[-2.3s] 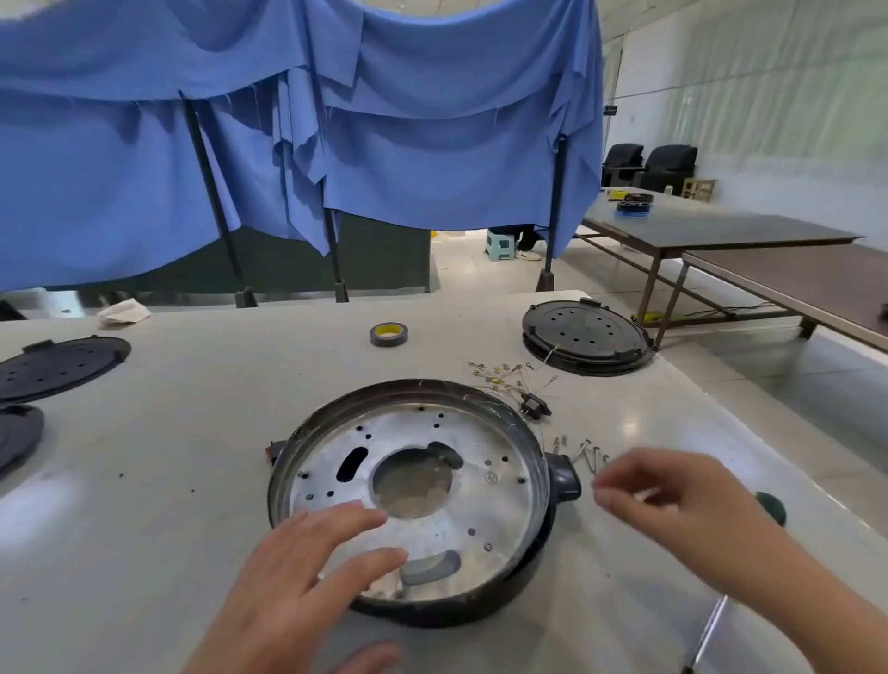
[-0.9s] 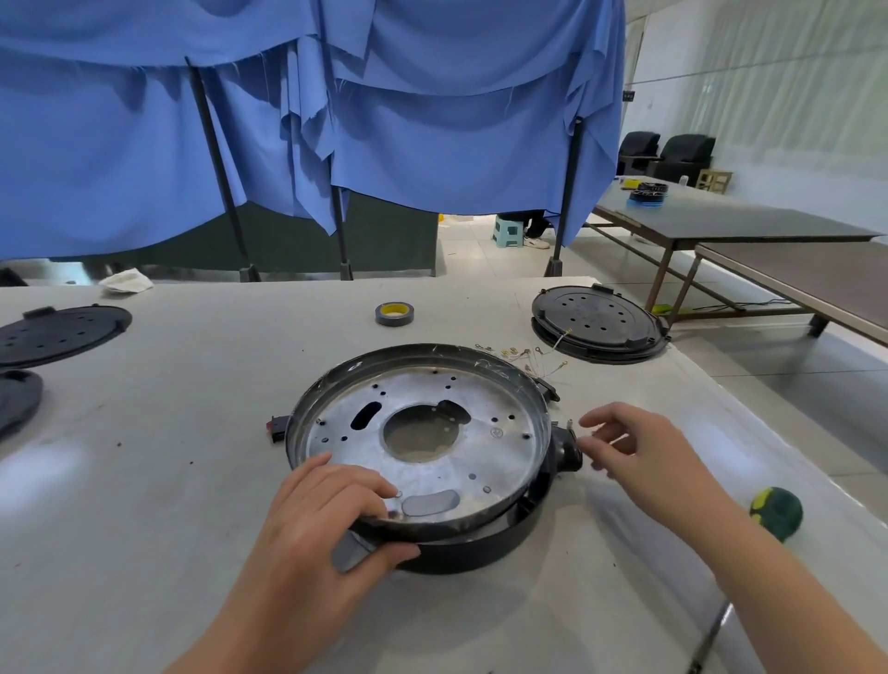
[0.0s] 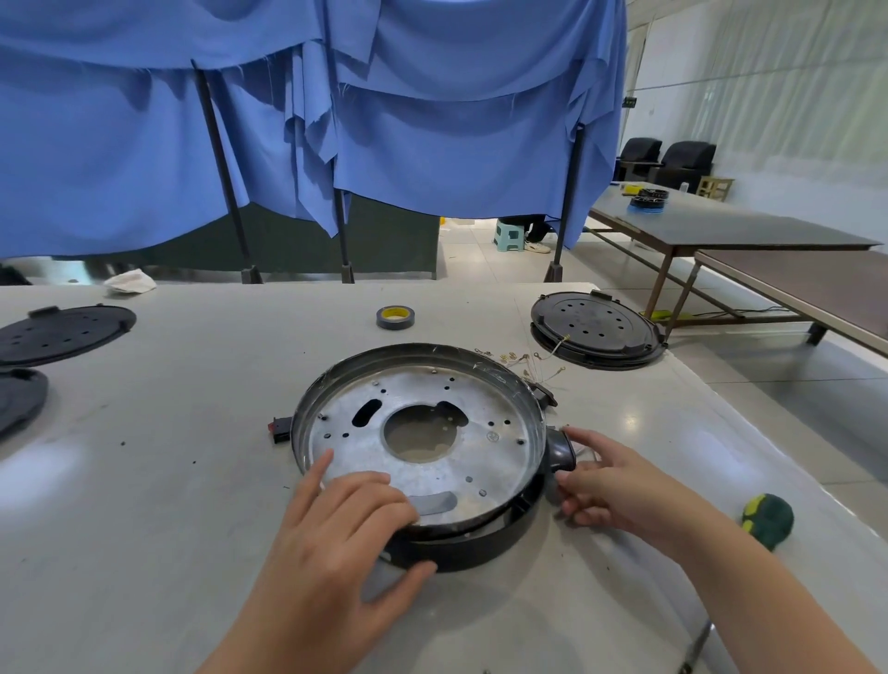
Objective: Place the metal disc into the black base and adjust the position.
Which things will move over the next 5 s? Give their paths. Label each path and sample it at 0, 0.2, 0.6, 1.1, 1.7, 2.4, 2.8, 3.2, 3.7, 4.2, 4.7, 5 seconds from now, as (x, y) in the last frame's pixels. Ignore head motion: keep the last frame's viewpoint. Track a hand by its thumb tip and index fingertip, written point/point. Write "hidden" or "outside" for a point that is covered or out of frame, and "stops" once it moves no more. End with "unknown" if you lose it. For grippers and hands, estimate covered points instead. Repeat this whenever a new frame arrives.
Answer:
perforated metal disc: (418, 438) (421, 439) (415, 447) (418, 454) (413, 442) (422, 434) (423, 434) (421, 436) (429, 441) (429, 442) (457, 490) (449, 475)
black plastic ring base: (429, 477) (428, 479) (427, 487) (427, 490) (429, 484) (427, 468) (428, 469) (428, 469) (428, 469) (428, 473) (443, 519) (434, 504)
left hand: (428, 554)/(412, 527) (454, 561)/(438, 529) (459, 604)/(430, 563) (489, 560)/(460, 535) (454, 534)/(425, 540) (444, 535)/(434, 517) (441, 521)/(425, 523) (437, 521)/(423, 529) (402, 482)/(397, 445) (301, 405)/(334, 417) (315, 445)/(338, 458) (311, 434)/(339, 436)
right hand: (550, 479)/(549, 434) (547, 480)/(543, 439) (539, 493)/(536, 454) (541, 495)/(533, 457) (551, 486)/(542, 443) (546, 490)/(543, 451) (580, 461)/(574, 460) (575, 440)/(566, 406) (519, 528)/(494, 509) (528, 430)/(519, 440) (541, 436)/(529, 419) (532, 384)/(522, 362)

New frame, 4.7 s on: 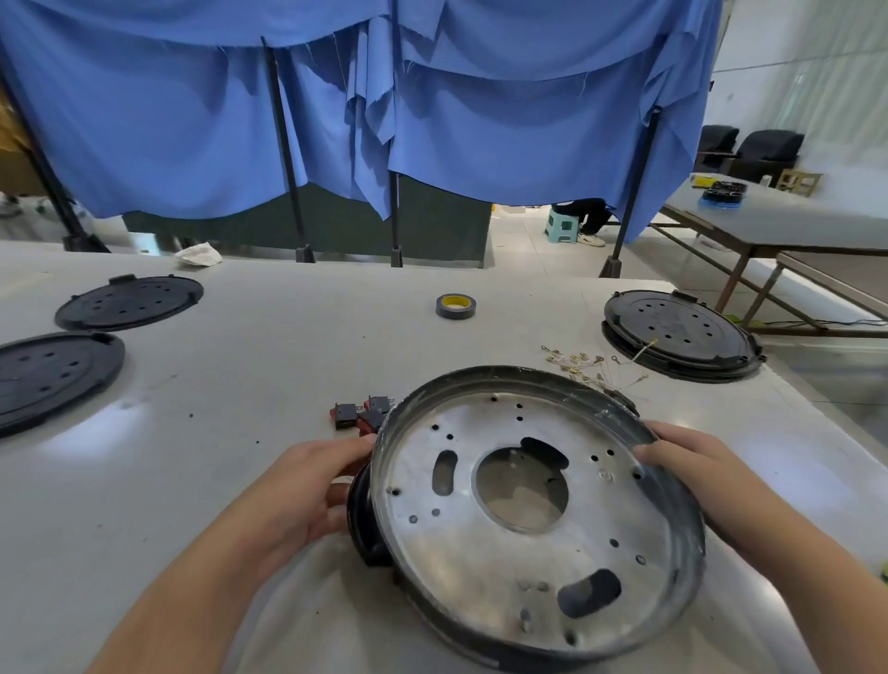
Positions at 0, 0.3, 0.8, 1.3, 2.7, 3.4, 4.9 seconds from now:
perforated metal disc: (531, 504) (530, 491) (531, 484) (527, 468) (534, 398) (522, 430) (528, 486)
black plastic ring base: (516, 535) (514, 522) (513, 515) (511, 509) (515, 517) stops
left hand: (381, 440)/(403, 455) (383, 430)/(408, 433) (393, 446)/(404, 424) (378, 434)/(403, 436) (438, 494)/(442, 432) (429, 470)/(430, 426) (405, 511)/(399, 504)
right hand: (628, 454)/(611, 432) (632, 396)/(619, 371) (533, 657)/(530, 587) (529, 596)/(564, 595) (464, 517)/(492, 533) (511, 549)/(518, 558) (513, 612)/(520, 613)

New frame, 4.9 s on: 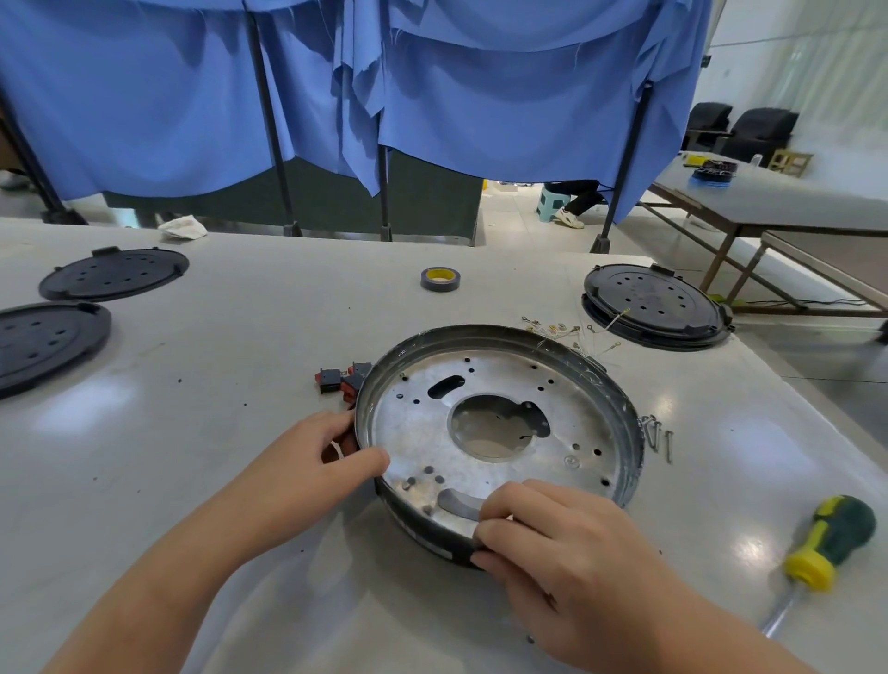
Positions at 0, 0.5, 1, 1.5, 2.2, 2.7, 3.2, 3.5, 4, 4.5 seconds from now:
perforated metal disc: (497, 434) (494, 433) (494, 435) (493, 434) (487, 435) (455, 294) (448, 339) (437, 297) (468, 355) (472, 421)
black plastic ring base: (486, 464) (486, 464) (485, 465) (485, 465) (479, 465) (463, 368) (455, 389) (460, 355) (462, 409) (463, 451)
left hand: (382, 455)/(379, 455) (382, 454)/(373, 393) (383, 452)/(351, 369) (476, 577)/(480, 541) (494, 548)/(497, 505) (406, 356)/(444, 284) (384, 281)/(425, 251) (425, 310)/(462, 235) (494, 465)/(527, 420) (492, 521)/(514, 499)
right hand: (479, 540)/(486, 543) (469, 567)/(487, 550) (465, 584)/(487, 542) (487, 599)/(494, 520) (619, 432)/(597, 413) (604, 304)/(594, 280) (567, 251)/(566, 264) (588, 269)/(582, 263) (599, 351)/(598, 347) (592, 409)/(592, 403)

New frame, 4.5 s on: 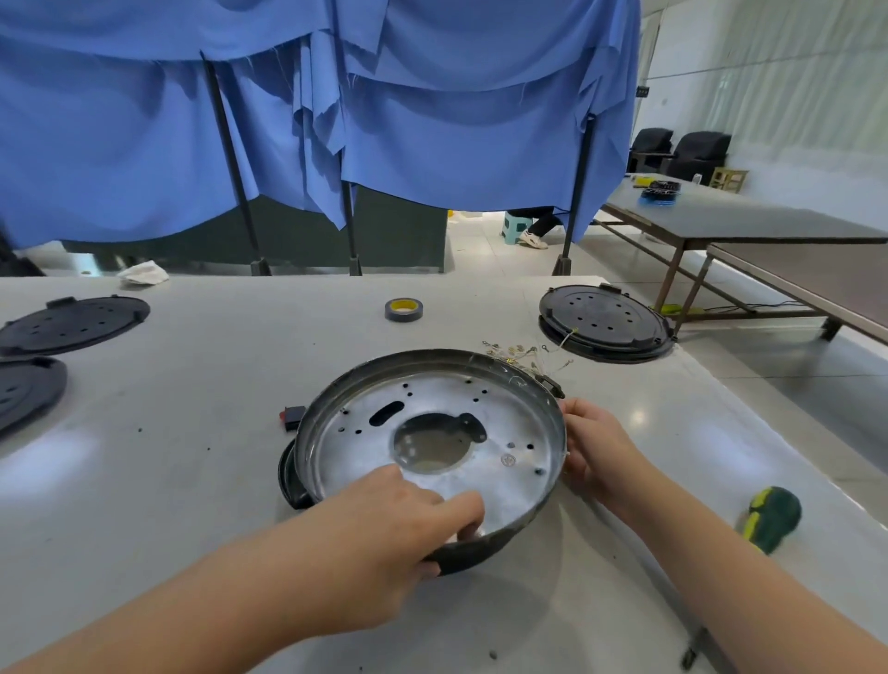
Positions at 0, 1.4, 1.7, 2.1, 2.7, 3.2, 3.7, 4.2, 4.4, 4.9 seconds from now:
perforated metal disc: (431, 447) (406, 429) (409, 447) (415, 454) (414, 457) (418, 459) (429, 452) (431, 443) (432, 445) (440, 440)
black plastic ring base: (423, 478) (416, 488) (416, 488) (416, 488) (416, 488) (417, 492) (422, 473) (423, 457) stops
left hand: (451, 545)/(469, 521) (431, 543)/(436, 522) (440, 564)/(436, 545) (427, 580)/(426, 554) (423, 589)/(420, 537) (311, 397)/(304, 426) (318, 420)/(328, 421) (298, 418)/(321, 397) (296, 418)/(322, 396) (297, 405)/(332, 391)
right hand: (547, 426)/(545, 421) (531, 389)/(539, 401) (534, 413)/(539, 421) (538, 430)/(543, 435) (531, 432)/(540, 440) (519, 396)/(517, 407) (538, 407)/(513, 403) (551, 400)/(527, 381) (554, 401)/(529, 385) (556, 388)/(531, 370)

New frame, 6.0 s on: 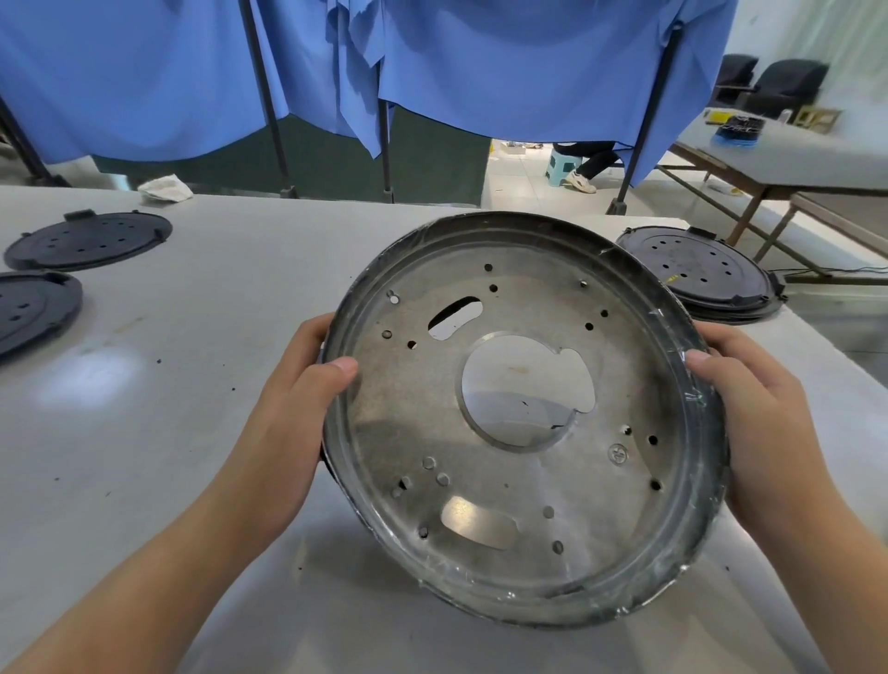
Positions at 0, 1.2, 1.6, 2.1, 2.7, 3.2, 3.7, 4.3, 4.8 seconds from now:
perforated metal disc: (523, 410) (476, 411) (481, 415) (490, 424) (508, 429) (503, 417) (503, 426) (513, 436) (507, 433)
black plastic ring base: (515, 428) (479, 431) (484, 433) (490, 464) (509, 484) stops
left hand: (349, 362)/(378, 328) (314, 337)/(366, 338) (319, 340)/(370, 348) (355, 367)/(379, 380) (402, 564)/(405, 499) (362, 499)/(365, 455) (363, 504)/(369, 460) (389, 560)/(388, 498) (380, 509)/(379, 486)
right hand: (686, 357)/(656, 329) (670, 376)/(646, 341) (674, 381)/(652, 349) (641, 372)/(620, 372) (657, 524)/(621, 464) (662, 480)/(655, 468) (664, 513)/(648, 497) (683, 524)/(665, 503) (662, 512)/(658, 505)

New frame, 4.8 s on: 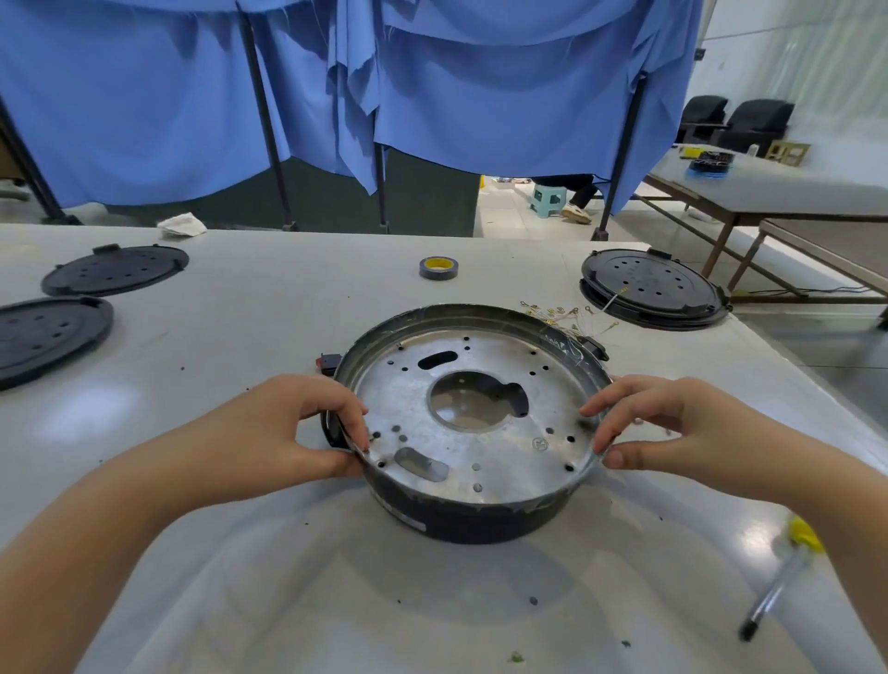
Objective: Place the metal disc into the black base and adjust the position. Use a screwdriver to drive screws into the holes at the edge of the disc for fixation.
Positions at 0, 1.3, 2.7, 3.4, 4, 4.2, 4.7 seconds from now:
left hand: (371, 467)/(370, 447) (559, 522)/(559, 475) (548, 520)/(551, 478) (546, 520)/(555, 475) (533, 515)/(544, 493) (534, 512)/(535, 494) (535, 501)/(522, 493)
right hand: (596, 464)/(592, 456) (647, 380)/(639, 376) (574, 433)/(580, 435) (551, 464)/(563, 461) (547, 462)/(562, 453) (545, 456)/(550, 452) (550, 436)/(547, 442)

